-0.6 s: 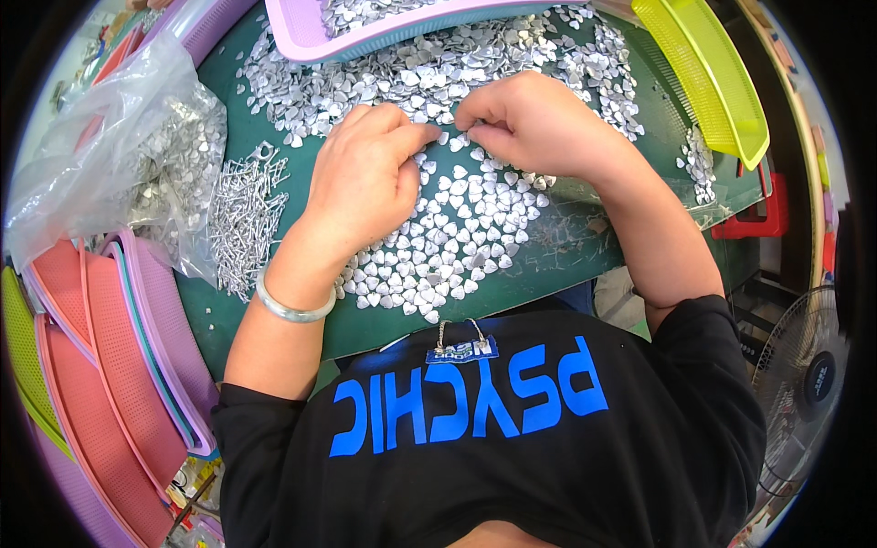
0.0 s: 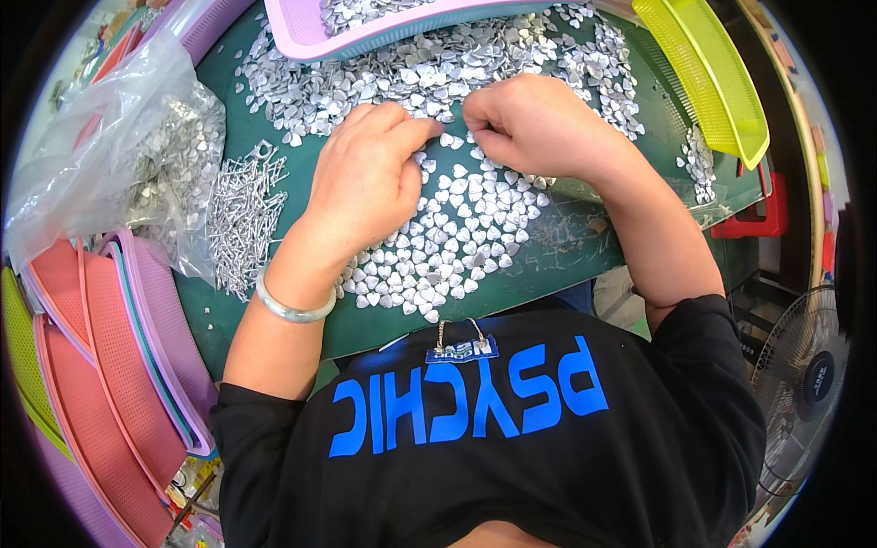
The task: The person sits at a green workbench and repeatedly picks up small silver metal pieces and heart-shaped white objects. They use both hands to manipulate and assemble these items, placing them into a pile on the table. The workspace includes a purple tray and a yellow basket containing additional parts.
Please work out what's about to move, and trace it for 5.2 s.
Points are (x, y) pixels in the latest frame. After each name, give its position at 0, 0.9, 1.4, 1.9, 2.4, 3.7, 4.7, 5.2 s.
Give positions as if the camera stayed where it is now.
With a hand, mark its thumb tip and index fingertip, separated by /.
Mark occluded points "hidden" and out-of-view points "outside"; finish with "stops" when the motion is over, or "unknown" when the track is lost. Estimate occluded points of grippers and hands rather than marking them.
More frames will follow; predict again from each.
silver heart-shaped piece: (445, 140) (441, 152) (441, 162) hidden hidden hidden hidden hidden
silver heart-shaped piece: hidden hidden (445, 117) (449, 136) (442, 138) (411, 153) hidden hidden
silver heart-shaped piece: hidden hidden hidden hidden hidden hidden (417, 130) (425, 149)
left hand: (407, 157)/(433, 142) (432, 158)/(434, 149) (401, 162)/(420, 155) (390, 156)/(415, 145) (374, 145)/(395, 137) (363, 161)/(385, 155) (372, 154)/(398, 134) (370, 149)/(396, 136)
right hand: (485, 132)/(488, 129) (484, 138)/(475, 130) (496, 135)/(476, 129) (482, 141)/(456, 125) (471, 131)/(445, 117) (447, 153)/(423, 146) (443, 142)/(437, 139) (444, 141)/(435, 138)

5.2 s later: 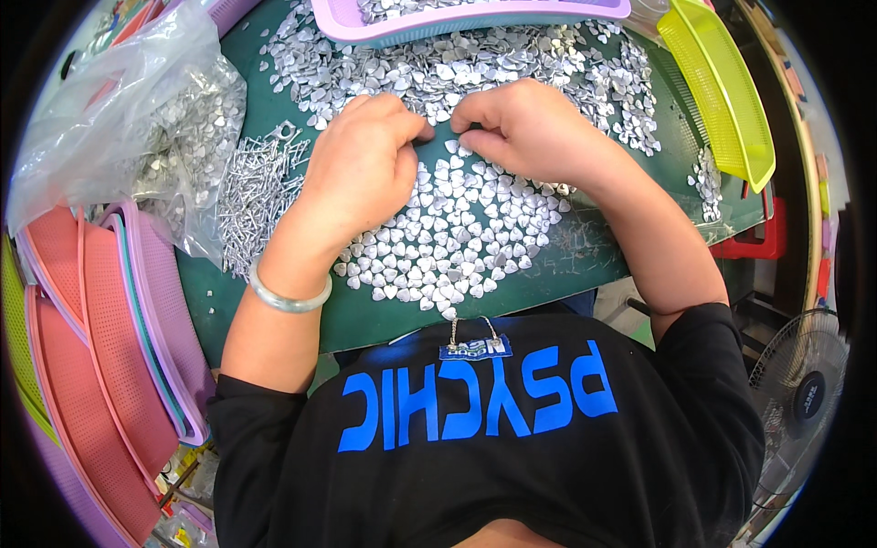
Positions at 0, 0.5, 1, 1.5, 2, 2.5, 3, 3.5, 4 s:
silver heart-shaped piece: hidden hidden hidden hidden hidden hidden (438, 119) (460, 138) (460, 138)
left hand: (398, 140)/(425, 129) (425, 127)/(427, 121) (410, 124)/(419, 120) (422, 128)/(425, 120) (425, 134)/(424, 129) (401, 139)/(418, 133) (403, 132)/(425, 120) (404, 134)/(434, 123) (412, 140)/(440, 134)
right hand: (472, 139)/(463, 136) (466, 146)/(459, 141) (484, 134)/(470, 125) (469, 137)/(464, 136) (482, 126)/(472, 121) (497, 146)/(481, 134) (483, 140)/(459, 131) (502, 123)/(481, 112) (499, 128)/(482, 118)

